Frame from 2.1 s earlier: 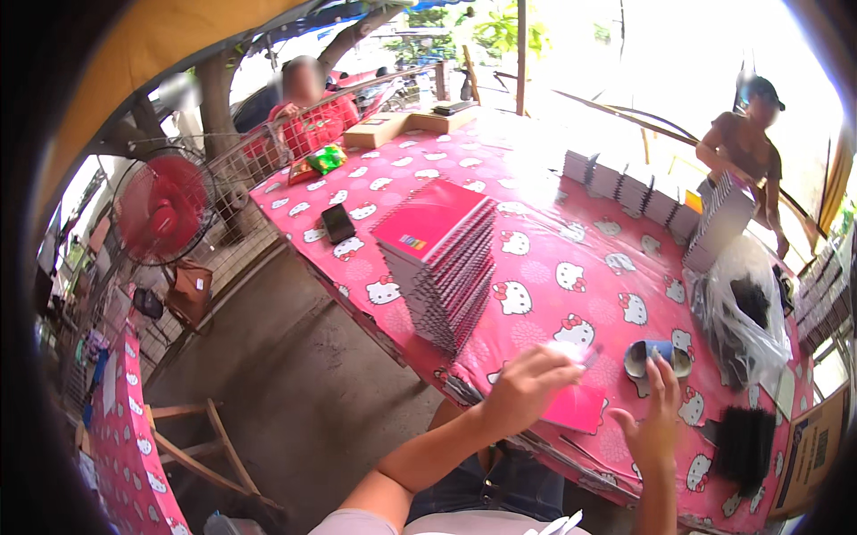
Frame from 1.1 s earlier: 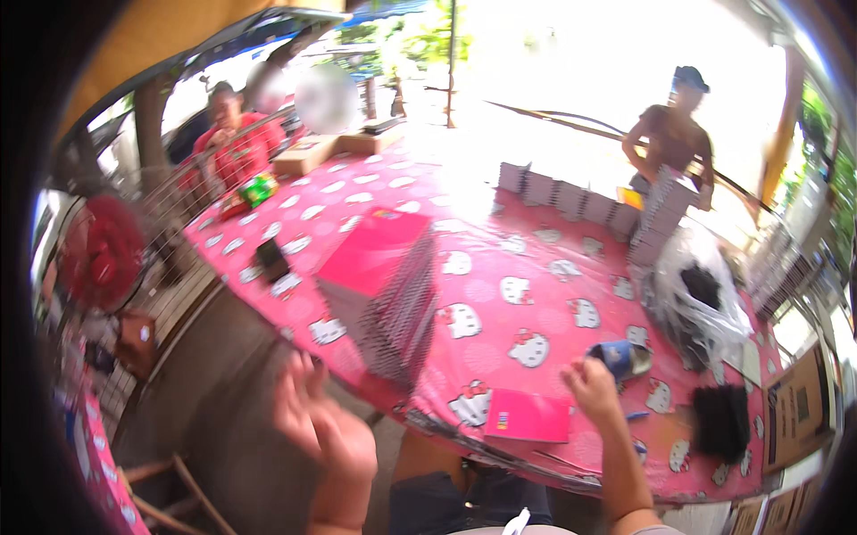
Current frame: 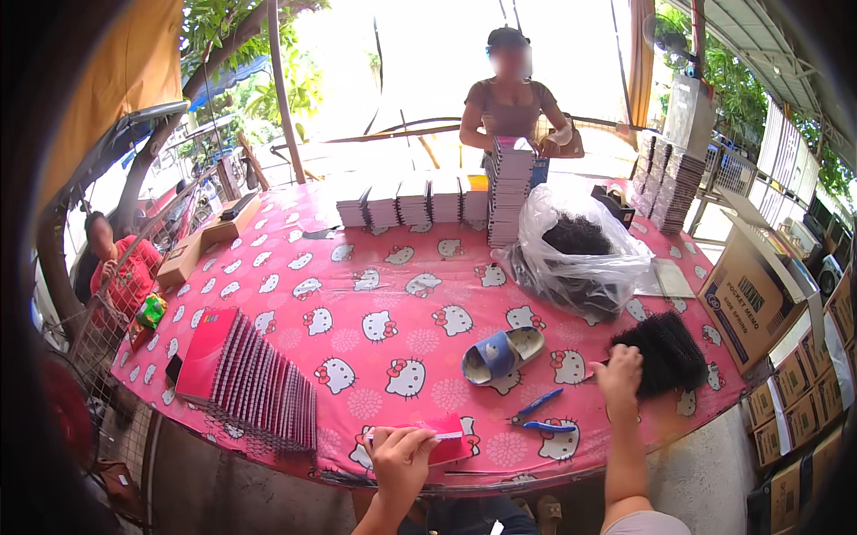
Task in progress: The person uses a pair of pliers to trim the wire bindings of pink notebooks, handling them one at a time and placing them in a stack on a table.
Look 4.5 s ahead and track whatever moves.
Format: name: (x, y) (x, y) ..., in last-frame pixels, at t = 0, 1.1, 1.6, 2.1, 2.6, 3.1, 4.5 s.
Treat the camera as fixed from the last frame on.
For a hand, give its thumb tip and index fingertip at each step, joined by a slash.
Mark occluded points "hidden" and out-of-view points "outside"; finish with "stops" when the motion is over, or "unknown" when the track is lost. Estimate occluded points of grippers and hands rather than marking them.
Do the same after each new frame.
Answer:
pink spiral notebook: (418, 435) (433, 444) (438, 442) (438, 440) (437, 438) (438, 438) (426, 438)
blue slide sandal: (502, 354) (502, 354) (502, 354) (502, 354) (502, 354) (502, 351) (475, 345)
black spiral binding coil: (591, 376) (463, 428) (466, 428) (459, 426) (450, 428) (455, 434) (430, 425)
left hand: (434, 440)/(428, 434) (457, 437)/(441, 434) (457, 435)/(442, 432) (451, 434)/(441, 428) (449, 434)/(440, 426) (451, 442)/(440, 426) (391, 438)/(381, 418)
right hand: (586, 370)/(608, 360) (470, 423)/(470, 416) (474, 431)/(472, 424) (467, 430)/(467, 414) (458, 426)/(465, 423) (534, 358)/(527, 341) (504, 352)/(497, 335)

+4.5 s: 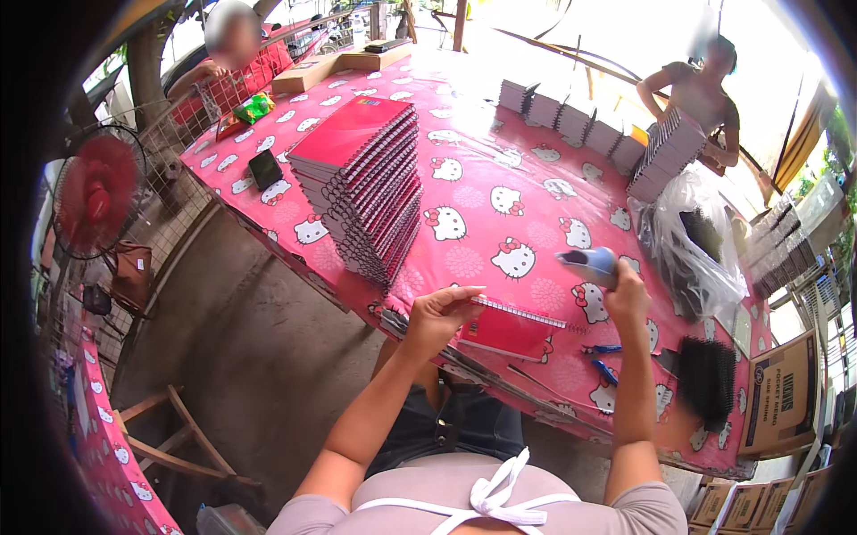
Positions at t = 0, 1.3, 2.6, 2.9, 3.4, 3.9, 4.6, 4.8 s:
pink spiral notebook: (509, 325) (507, 315) (354, 125) stops
pink spiral notebook: (516, 350) (516, 350) (523, 326) (525, 331) (519, 325) stops
blue-handled pliers: (601, 360) (550, 371) (615, 366) stops
blue slide sandal: (592, 266) (605, 292) stops
black spiral binding coil: hidden hidden hidden hidden hidden hidden (598, 324) (555, 339)
left hand: (480, 308)/(482, 284) (513, 350)/(514, 337) (278, 147)/(257, 130) (526, 329)/(536, 302) (526, 334)/(532, 326) (536, 328)/(536, 317) (531, 330)/(525, 320) (529, 334)/(523, 324)
right hand: (609, 288)/(611, 270) (547, 383)/(559, 355) (535, 329)/(559, 320) (523, 333)/(538, 329) (675, 357)/(686, 356) (682, 352)/(688, 351) (614, 337)/(614, 321) (558, 343)/(563, 327)

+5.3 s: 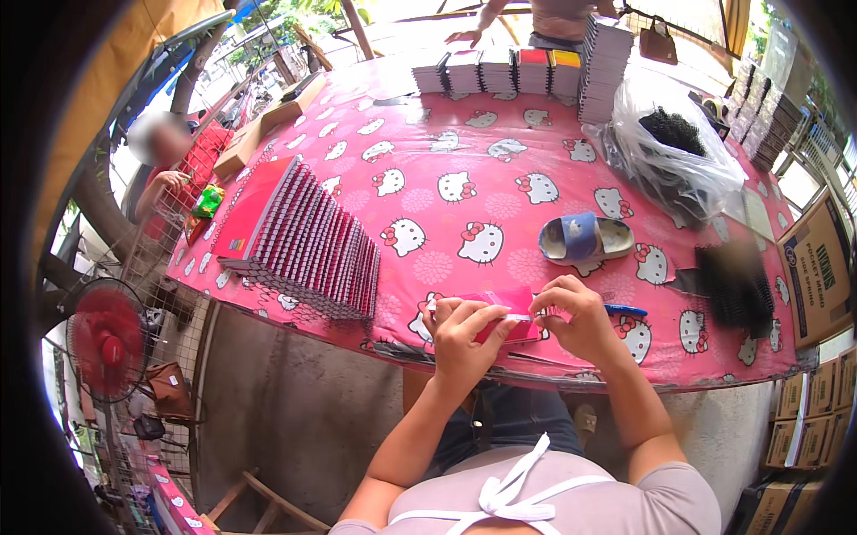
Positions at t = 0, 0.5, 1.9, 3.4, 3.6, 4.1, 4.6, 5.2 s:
pink spiral notebook: (490, 320) (492, 320) (488, 323) (474, 303) (472, 308) (367, 318) (262, 205) (253, 211)
pink spiral notebook: (516, 301) (516, 301) (516, 301) (516, 301) (516, 301) (516, 301) (516, 301) (474, 313)
blue-handled pliers: (621, 314) (621, 314) (621, 314) (510, 350) (504, 364) (608, 318) stops
blue slide sandal: (585, 239) (585, 239) (570, 288) (590, 239) stops
black spiral binding coil: (530, 318) (522, 318) (495, 319) (499, 300) (494, 299) hidden hidden hidden
left hand: (513, 321)/(504, 312) (508, 325)/(503, 310) (488, 327)/(475, 303) (478, 341)/(481, 330) (472, 336)/(473, 330) (385, 324)/(360, 302) (202, 233)/(220, 230) (454, 307)/(411, 283)
right hand: (542, 316)/(538, 304) (530, 324)/(536, 310) (554, 282)/(549, 260) (518, 364)/(517, 345) (524, 355)/(517, 356) (436, 309)/(396, 264) (293, 163)/(303, 136) (518, 304)/(526, 285)

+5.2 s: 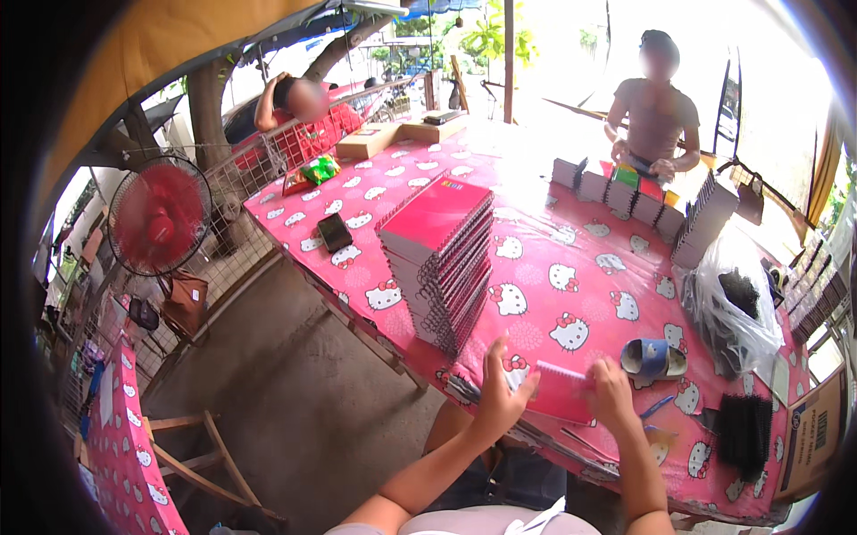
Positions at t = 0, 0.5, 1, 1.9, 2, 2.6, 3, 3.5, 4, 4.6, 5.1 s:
pink spiral notebook: (558, 384) (570, 396) (567, 393) (560, 398) stops
blue slide sandal: (652, 360) (652, 360) (652, 360) (652, 360) (652, 360) (652, 360) (652, 360) (652, 360) (652, 360) (646, 355) (668, 347)
left hand: (539, 373)/(515, 340) (568, 384)/(570, 373) (568, 390)/(567, 385) (572, 400)/(565, 392) (573, 399)/(565, 392) (574, 406)/(564, 399) (574, 406)/(568, 396) (566, 403)/(566, 391) stops
right hand: (577, 392)/(591, 379) (558, 397)/(576, 393) (714, 416)/(722, 415) (592, 392)/(596, 386) (588, 395)/(593, 388) (586, 407)/(589, 403) (584, 411)/(590, 404) (584, 402)/(593, 392) (575, 399)/(586, 402) (646, 382)/(663, 348) (647, 369)/(660, 347)

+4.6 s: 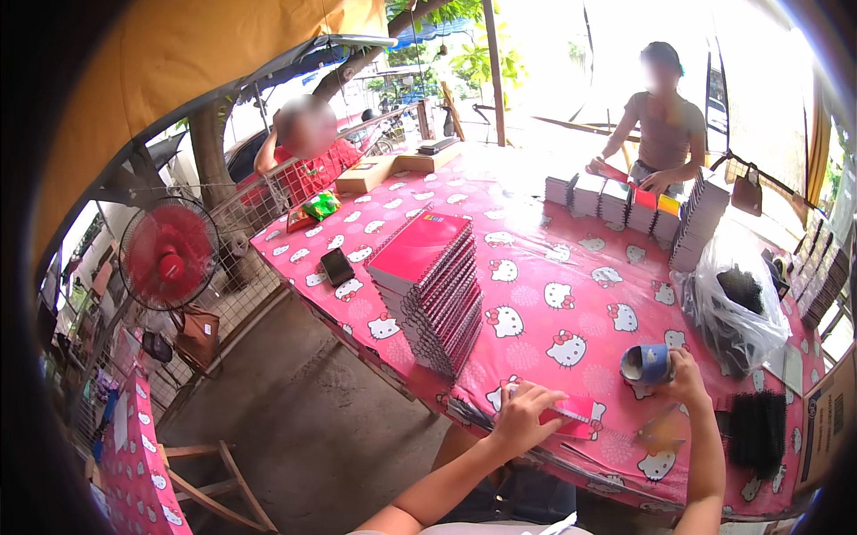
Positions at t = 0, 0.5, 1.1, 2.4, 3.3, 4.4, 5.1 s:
pink spiral notebook: (560, 413) (558, 412) (561, 409) (552, 373) (544, 396) (415, 242) (415, 242)
pink spiral notebook: (576, 428) (576, 428) (576, 428) (576, 428) (576, 428) (551, 409) (551, 423)
blue-handled pliers: (655, 429) (655, 429) (655, 429) (651, 431) (575, 427) (640, 424) (640, 424)
blue slide sandal: (649, 364) (667, 354) (600, 381) (654, 356) stops
black spiral binding coil: (574, 416) (580, 418) (585, 414) (577, 371) (561, 397) hidden hidden
left hand: (562, 418)/(563, 401) (564, 416)/(562, 401) (561, 408)/(557, 391) (549, 408)/(544, 402) (538, 421)/(543, 409) (356, 242)/(339, 230) (545, 416)/(549, 391)
right hand: (652, 391)/(666, 354) (649, 377)/(660, 355) (611, 400)/(616, 374) (655, 440)/(664, 407) (559, 452)/(572, 429) (575, 420)/(584, 393) (559, 423)/(574, 418)

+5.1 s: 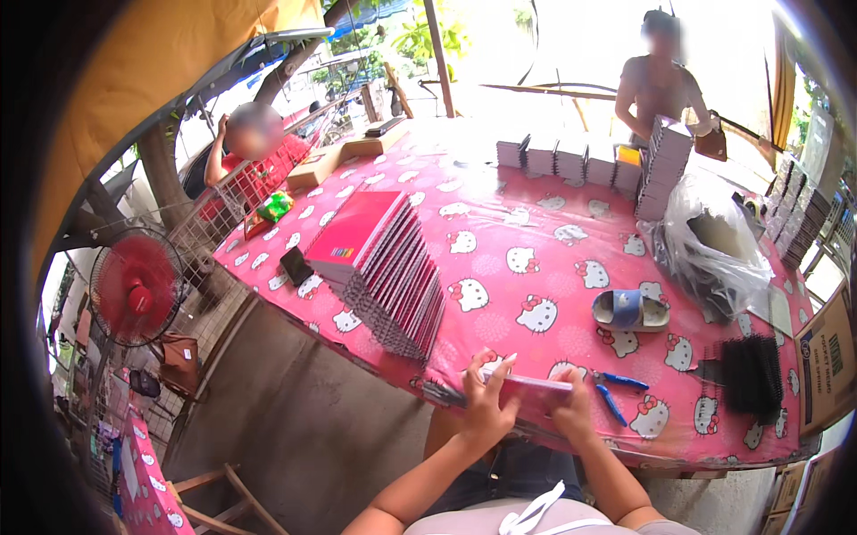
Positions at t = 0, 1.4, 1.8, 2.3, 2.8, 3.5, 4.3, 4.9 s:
blue slide sandal: (631, 310) (631, 310) (631, 310) (631, 310) (631, 310) (631, 310) (630, 296) (617, 364)
left hand: (522, 388)/(521, 362) (547, 388)/(541, 380) (547, 391)/(540, 382) (547, 391)/(541, 382) (537, 388)/(537, 379) (541, 388)/(538, 382) (548, 397)/(536, 380) (551, 396)/(540, 368)
right hand: (540, 392)/(554, 386) (562, 384)/(562, 381) (559, 386)/(558, 382) (558, 390)/(560, 384) (554, 388)/(559, 377) (553, 386)/(562, 385) (642, 320)/(643, 309) (585, 377)/(589, 353)

